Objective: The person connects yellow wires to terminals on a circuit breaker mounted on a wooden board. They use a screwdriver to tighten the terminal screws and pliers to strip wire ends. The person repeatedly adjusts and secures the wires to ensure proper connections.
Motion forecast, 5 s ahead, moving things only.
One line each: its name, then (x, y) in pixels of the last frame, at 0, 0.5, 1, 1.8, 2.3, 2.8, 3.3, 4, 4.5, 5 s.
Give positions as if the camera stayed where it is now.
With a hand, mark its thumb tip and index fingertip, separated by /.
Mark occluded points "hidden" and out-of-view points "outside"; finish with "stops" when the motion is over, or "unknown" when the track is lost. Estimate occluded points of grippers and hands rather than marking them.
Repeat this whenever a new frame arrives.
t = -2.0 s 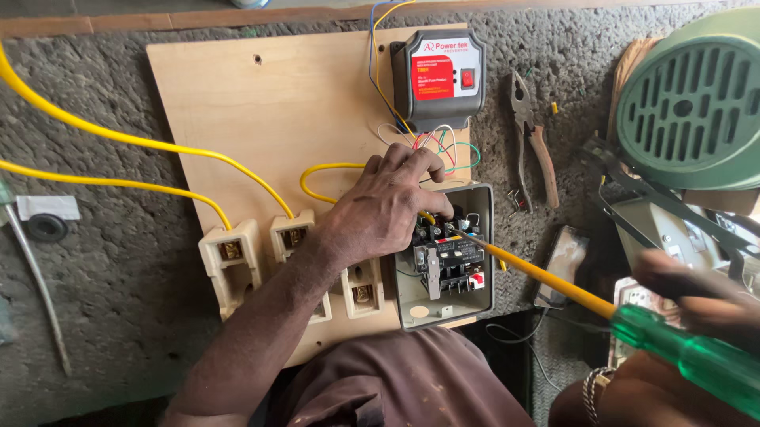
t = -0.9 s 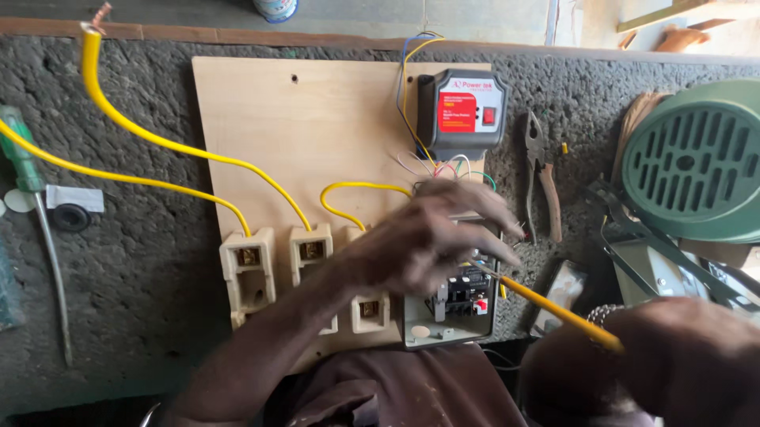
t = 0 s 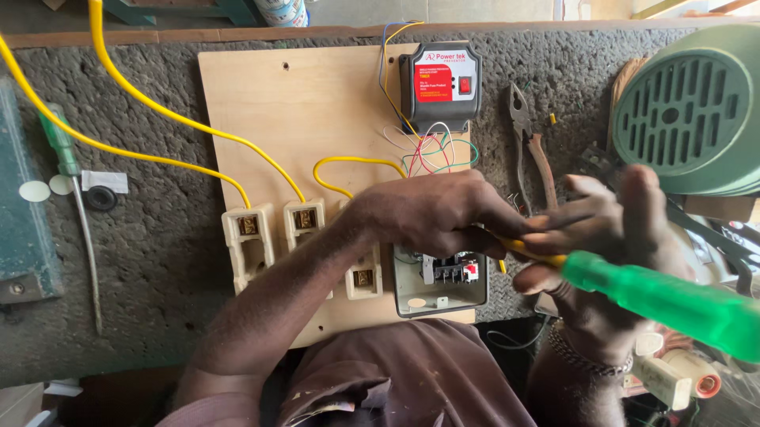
green-handled screwdriver with yellow shaft: (556, 261) (555, 256) (550, 267) (636, 235) (511, 156) (491, 156) stops
thick yellow wire: (180, 119) (180, 119) (180, 119) (180, 119) (180, 119) (180, 119) (366, 138) (324, 122) (335, 122) (340, 127)
left hand: (500, 264)/(529, 251) (509, 269)/(525, 242) (493, 266)/(493, 236) (437, 201)/(424, 188) (407, 200)/(403, 188) (314, 173)/(282, 164) (363, 121)/(358, 113) (353, 119)/(332, 113) (358, 121)/(336, 111) (357, 130)/(334, 121)
right hand: (536, 277)/(611, 176) (501, 249)/(527, 213) (495, 265)/(512, 229) (667, 197)/(656, 178) (505, 177)/(518, 186) (508, 166)/(520, 173) (507, 121)/(470, 116) (457, 193)/(431, 168) (417, 228)/(412, 170) (395, 220)/(405, 146)

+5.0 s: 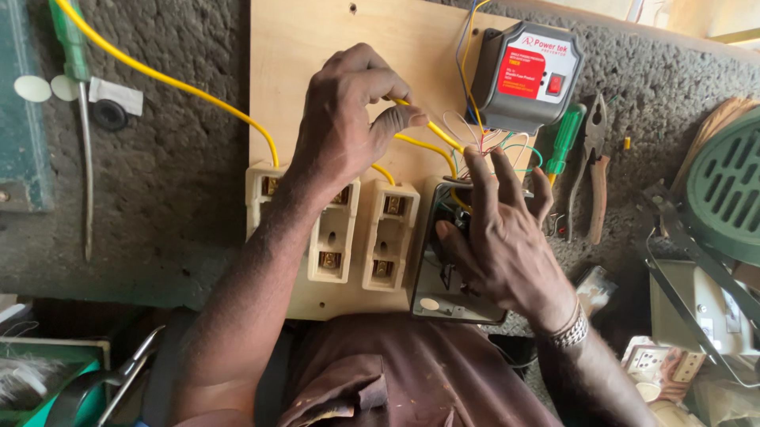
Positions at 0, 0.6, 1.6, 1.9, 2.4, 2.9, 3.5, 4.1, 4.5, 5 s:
thick yellow wire: (400, 103) (405, 114) (372, 96) (357, 84) (393, 93) (396, 103) (376, 59) (385, 80) (382, 87) (380, 95)
left hand: (427, 119)/(402, 101) (435, 132)/(413, 111) (407, 113)/(389, 98) (397, 101)/(380, 82) (409, 109)/(397, 93) (410, 121)/(402, 103) (433, 122)/(424, 132) (440, 151)/(438, 155) (428, 155)/(438, 156) (418, 164)/(434, 154)
right hand: (443, 233)/(479, 152) (552, 215)/(549, 180) (467, 162)/(468, 135) (453, 151)/(458, 137) (466, 161)/(468, 160) (471, 165)/(473, 172) (477, 161)/(477, 166) (510, 231)/(528, 187) (495, 229)/(546, 171) (477, 232)/(509, 172)

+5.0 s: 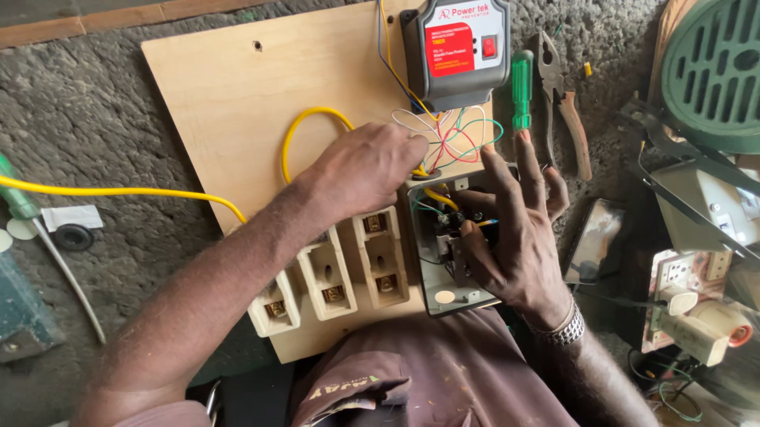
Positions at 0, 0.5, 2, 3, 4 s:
thick yellow wire: (330, 111) (328, 105) (334, 103) (337, 102) (408, 156)
left hand: (389, 171)/(401, 157) (402, 150)/(382, 167) (404, 156)/(396, 161) (400, 151)/(400, 151) (378, 146)/(381, 156)
right hand: (465, 226)/(477, 159) (465, 217)/(511, 148) (445, 217)/(453, 191) (440, 209)/(457, 197) (462, 205)/(459, 214)

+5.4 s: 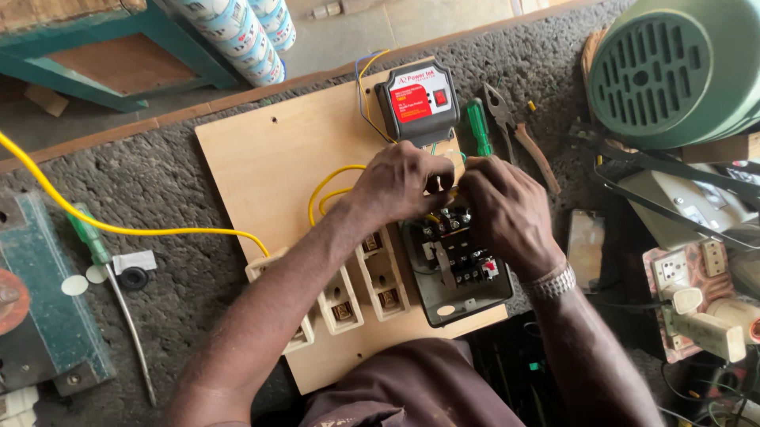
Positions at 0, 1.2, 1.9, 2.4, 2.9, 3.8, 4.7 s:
thick yellow wire: (354, 167) (353, 166) (349, 167) (334, 169) (444, 184) (352, 167) (360, 163)
left hand: (450, 202)/(444, 178) (446, 197)/(452, 184) (440, 195)/(458, 209) (435, 199)/(452, 202) (448, 212)/(462, 202) (450, 216)/(455, 203) (426, 200)/(451, 201)
right hand: (463, 193)/(463, 184) (428, 262)/(445, 207) (469, 227)/(462, 205) (457, 214)/(457, 203) (458, 208)/(459, 202) (487, 219)/(482, 211) (489, 216)/(483, 208)

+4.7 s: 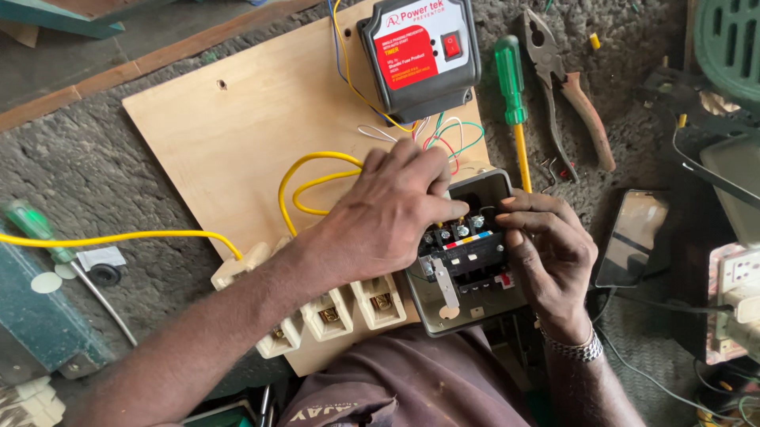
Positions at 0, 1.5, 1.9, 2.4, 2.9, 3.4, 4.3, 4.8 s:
thick yellow wire: (336, 155) (311, 170) stops
thin yellow wire: (347, 71) (348, 75) (328, 82) (309, 151) (510, 371) (519, 377) (513, 300) (517, 293)
left hand: (422, 210)/(457, 211) (340, 76)/(330, 65) (329, 85)/(299, 34) (307, 146)/(306, 104) (475, 407)/(529, 415) (474, 382)/(498, 412) (479, 310)/(492, 341) (514, 324)/(475, 337)
right hand: (509, 230)/(502, 218) (490, 167)/(487, 139) (487, 166)/(481, 148) (524, 186)/(526, 166) outside (550, 397)/(582, 423) (542, 297)/(568, 306) (587, 310)/(602, 275)

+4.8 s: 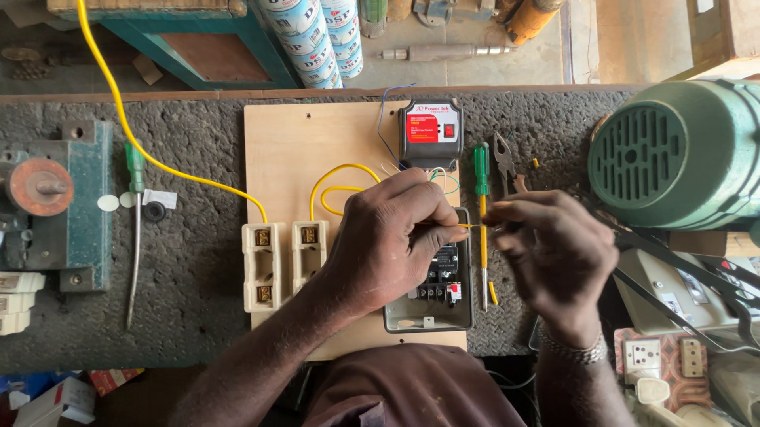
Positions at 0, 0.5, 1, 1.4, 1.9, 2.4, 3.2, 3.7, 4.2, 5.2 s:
thin yellow wire: (463, 225) (462, 227) (463, 226) (463, 234) (462, 231) (404, 158) (384, 168) (385, 170) (383, 170) (390, 163)
left hand: (458, 234)/(436, 225) (458, 237)/(438, 228) (453, 232)/(439, 226) (451, 237)/(441, 228) (450, 234)/(440, 228) (458, 160)/(443, 152) (376, 196)/(375, 188) (386, 239)/(383, 237) (382, 239)/(376, 243) (386, 239)/(379, 243)
right hand: (496, 226)/(506, 212) (482, 223)/(486, 217) (500, 227)/(486, 216) (496, 231)/(485, 225) (490, 231)/(481, 224) (449, 178)/(442, 166) (416, 183)/(407, 184) (414, 185)/(411, 186) (425, 179)/(407, 187) (425, 201)/(409, 196)

